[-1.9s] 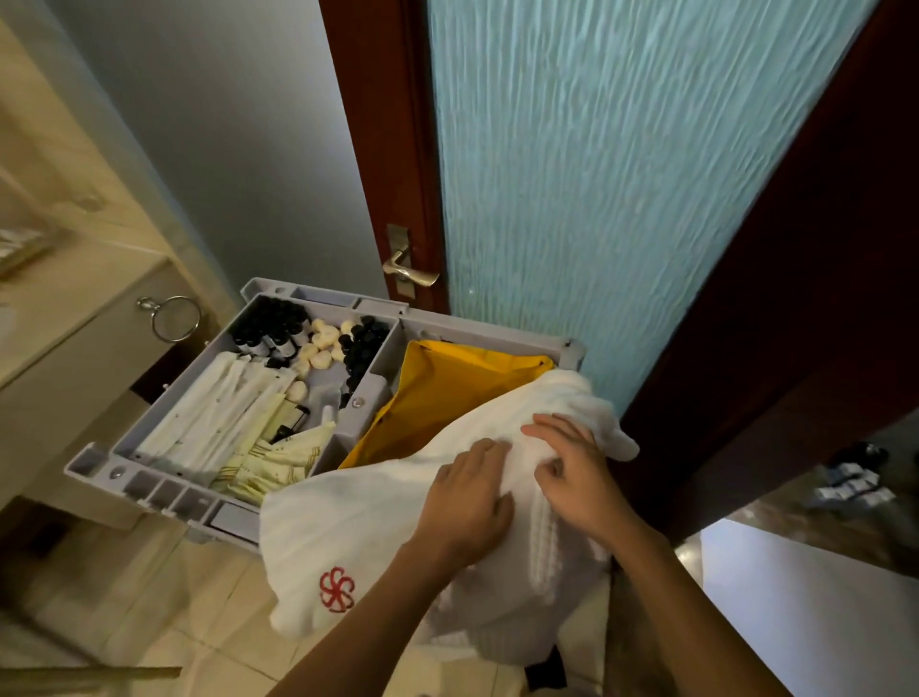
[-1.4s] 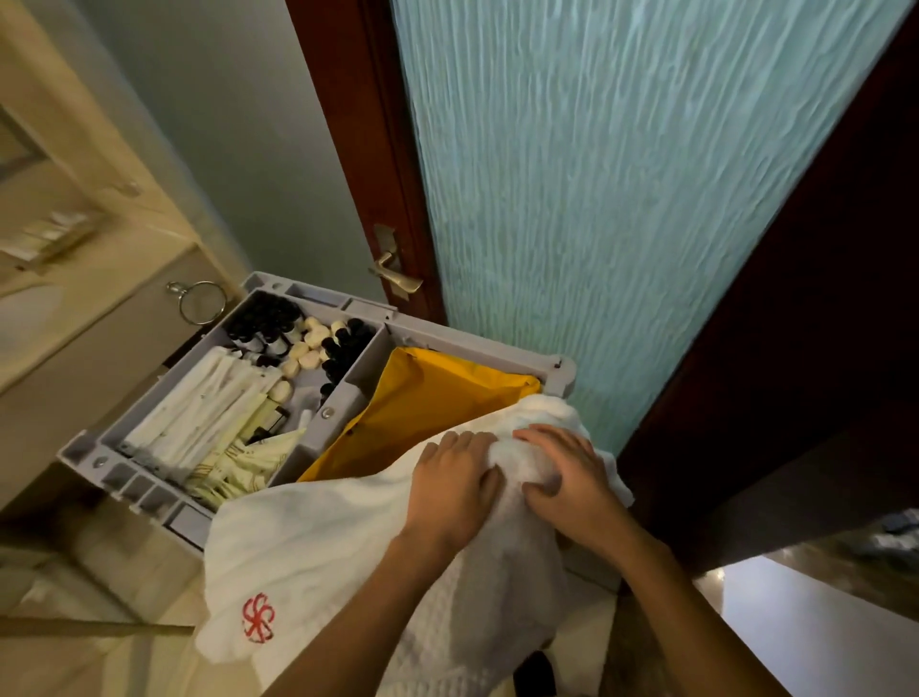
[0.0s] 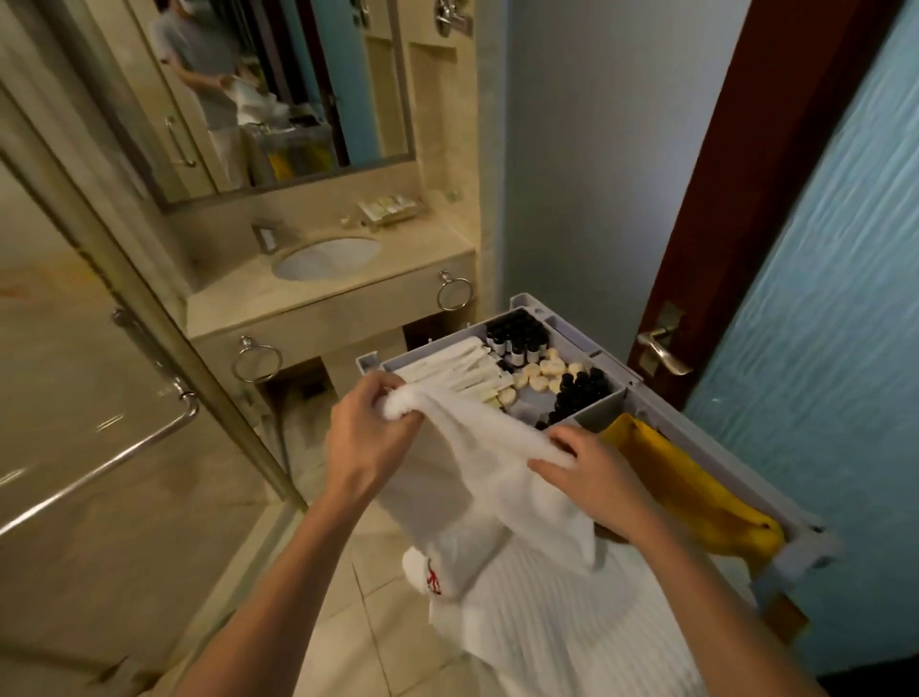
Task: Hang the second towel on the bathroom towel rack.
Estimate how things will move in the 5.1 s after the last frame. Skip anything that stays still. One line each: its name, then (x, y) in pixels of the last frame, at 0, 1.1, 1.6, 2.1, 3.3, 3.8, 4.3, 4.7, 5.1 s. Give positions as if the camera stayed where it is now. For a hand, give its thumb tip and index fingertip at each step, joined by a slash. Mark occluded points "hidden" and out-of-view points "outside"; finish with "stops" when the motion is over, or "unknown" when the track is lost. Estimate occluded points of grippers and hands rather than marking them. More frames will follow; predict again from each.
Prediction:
white hand towel with red flower logo: (481, 481) (195, 551) (3, 633) outside outside outside outside outside outside
left hand: (427, 399)/(410, 387) (103, 539)/(91, 544) outside outside outside unknown
right hand: (528, 459)/(533, 439) (86, 478)/(78, 455) outside outside outside outside outside outside unknown

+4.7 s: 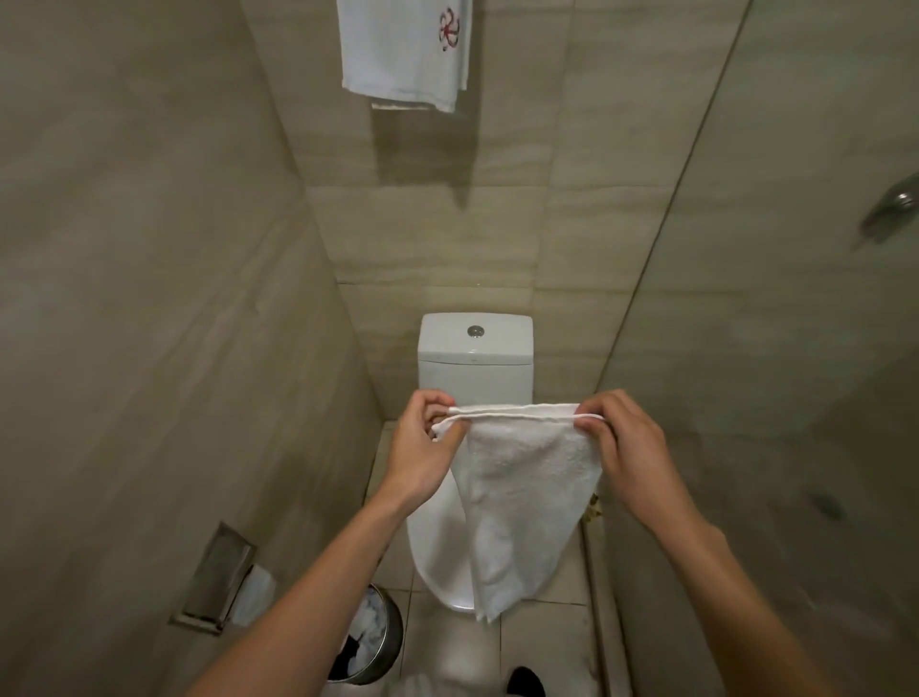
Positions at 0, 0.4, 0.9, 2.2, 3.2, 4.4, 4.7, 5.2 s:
white hand towel with red flower logo: (520, 500) (486, 476) (459, 464) (461, 447) (529, 368) (523, 101) (554, 35) outside
left hand: (467, 421)/(454, 408) (442, 395)/(438, 403) (413, 395)/(406, 374) (408, 368)/(415, 370) (450, 272)/(471, 265) outside outside outside
right hand: (584, 416)/(578, 427) (563, 397)/(556, 404) (537, 383)/(531, 392) (554, 376)/(546, 381) (610, 279)/(608, 271) outside outside outside

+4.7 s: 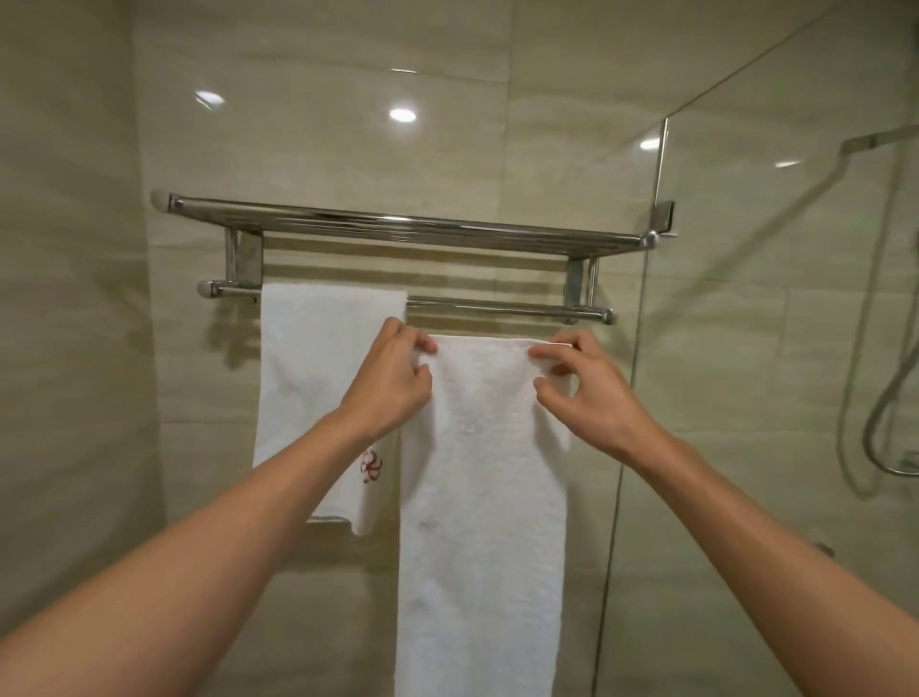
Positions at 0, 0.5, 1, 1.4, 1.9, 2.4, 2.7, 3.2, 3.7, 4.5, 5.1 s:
white hand towel with red flower logo: (482, 525) (508, 448) (511, 427) (510, 432) (506, 452) (506, 467) (518, 458) (526, 460) (522, 450) (488, 437) (489, 448)
left hand: (420, 360)/(433, 348) (442, 307)/(454, 299) (485, 309)/(456, 292) (503, 304)/(448, 314) (512, 296)/(450, 327) (502, 289)/(453, 285) (472, 315)/(455, 299) (479, 394)/(467, 342) (460, 324)/(474, 297) (435, 281)/(444, 279) (450, 352)/(443, 300)
right hand: (536, 381)/(527, 354) (547, 326)/(544, 295) (517, 332)/(530, 293) (511, 326)/(533, 302) (543, 368)/(562, 333) (529, 386)/(557, 339) (534, 374)/(558, 328) (537, 353)/(543, 319) (563, 317)/(552, 288) (546, 289)/(536, 291) (547, 335)/(562, 296)

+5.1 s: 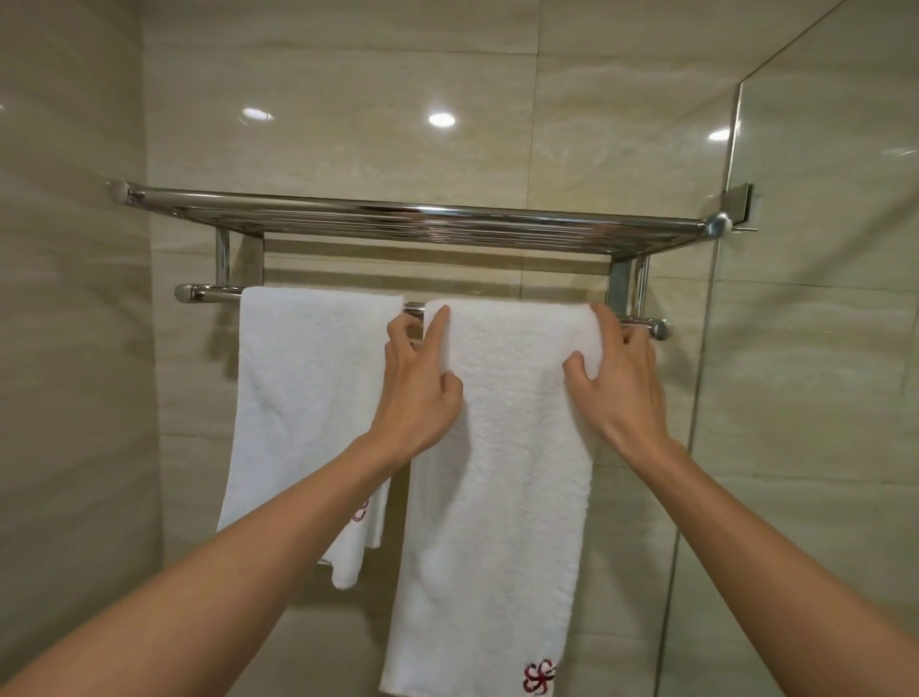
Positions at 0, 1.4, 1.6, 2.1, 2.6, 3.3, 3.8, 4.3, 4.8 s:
white hand towel with red flower logo: (495, 496) (492, 461) (494, 455) (507, 463) (514, 458) (504, 457) (502, 444) stops
left hand: (451, 371)/(443, 307) (448, 288)/(444, 292) (453, 301)/(448, 297) (461, 340)/(454, 306) (478, 319)/(460, 316) (491, 340)/(474, 311) (495, 332)/(474, 306) (495, 343)/(476, 305) (488, 360)/(476, 295)
right hand: (576, 353)/(597, 302) (581, 298)/(572, 300) (581, 312)/(576, 307) (602, 341)/(594, 308) (606, 321)/(591, 300) (563, 356)/(578, 309) (567, 345)/(582, 306) (563, 350)/(578, 305) (564, 359)/(578, 296)

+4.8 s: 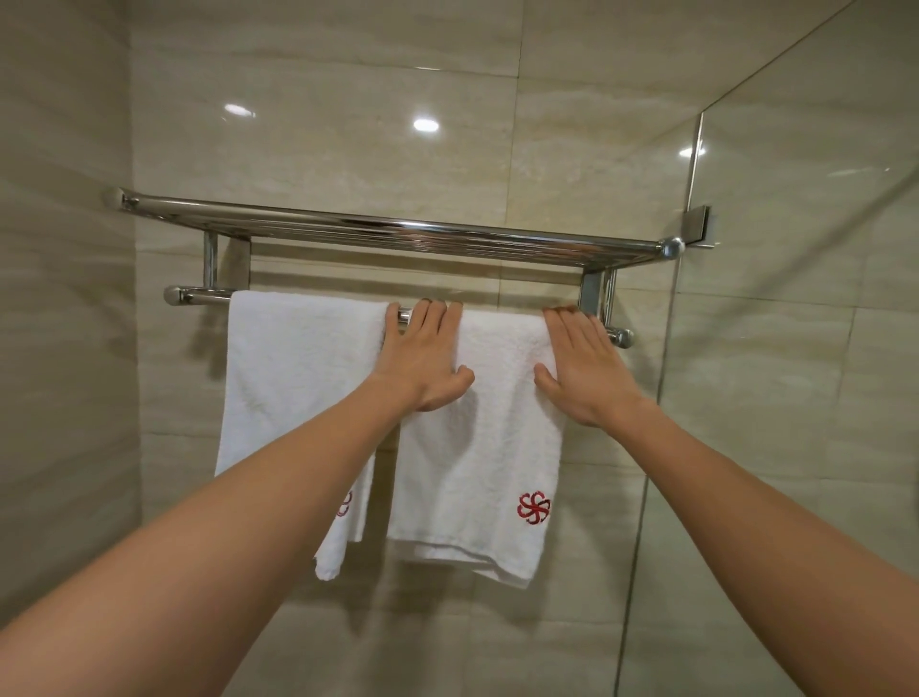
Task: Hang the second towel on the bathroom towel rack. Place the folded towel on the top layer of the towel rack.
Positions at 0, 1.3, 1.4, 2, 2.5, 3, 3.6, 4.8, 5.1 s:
left hand: (467, 365)/(457, 303) (378, 499)/(391, 420) (360, 536)/(376, 453) outside unknown
right hand: (537, 364)/(551, 307) (477, 499)/(495, 423) (458, 543)/(481, 464) outside unknown

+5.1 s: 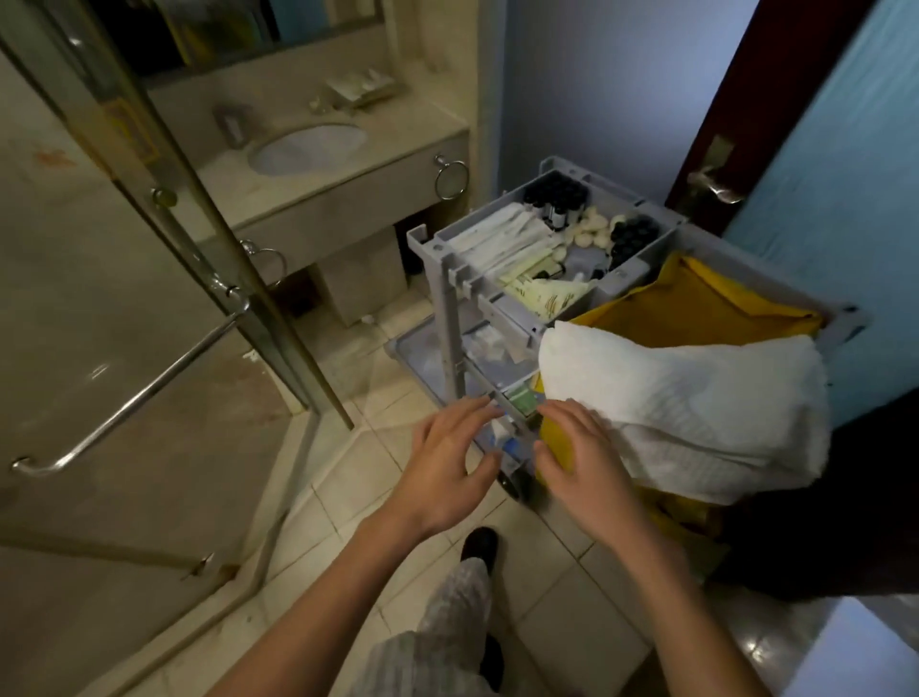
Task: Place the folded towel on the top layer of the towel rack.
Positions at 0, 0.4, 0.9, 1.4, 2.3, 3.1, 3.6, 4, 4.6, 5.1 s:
white waffle-textured towel: (689, 410) (689, 410) (689, 410) (689, 410) (724, 406) (704, 299) (567, 294) (471, 313) (336, 409) (289, 414)
left hand: (499, 448)/(504, 407) (569, 390)/(577, 355) (614, 335)/(618, 324) (694, 347)/(692, 330) (762, 324)/(757, 300) (671, 214)/(675, 177) (547, 196)/(569, 142) (437, 255)/(422, 245) (289, 369)/(271, 377) (183, 403)/(187, 410)
right hand: (535, 441)/(533, 406) (610, 385)/(616, 356) (652, 360)/(661, 347) (731, 350)/(729, 336) (792, 309)/(796, 285) (705, 182)/(706, 146) (591, 191)/(589, 196) (465, 247)/(462, 243) (318, 322)/(306, 324) (244, 355)/(237, 351)

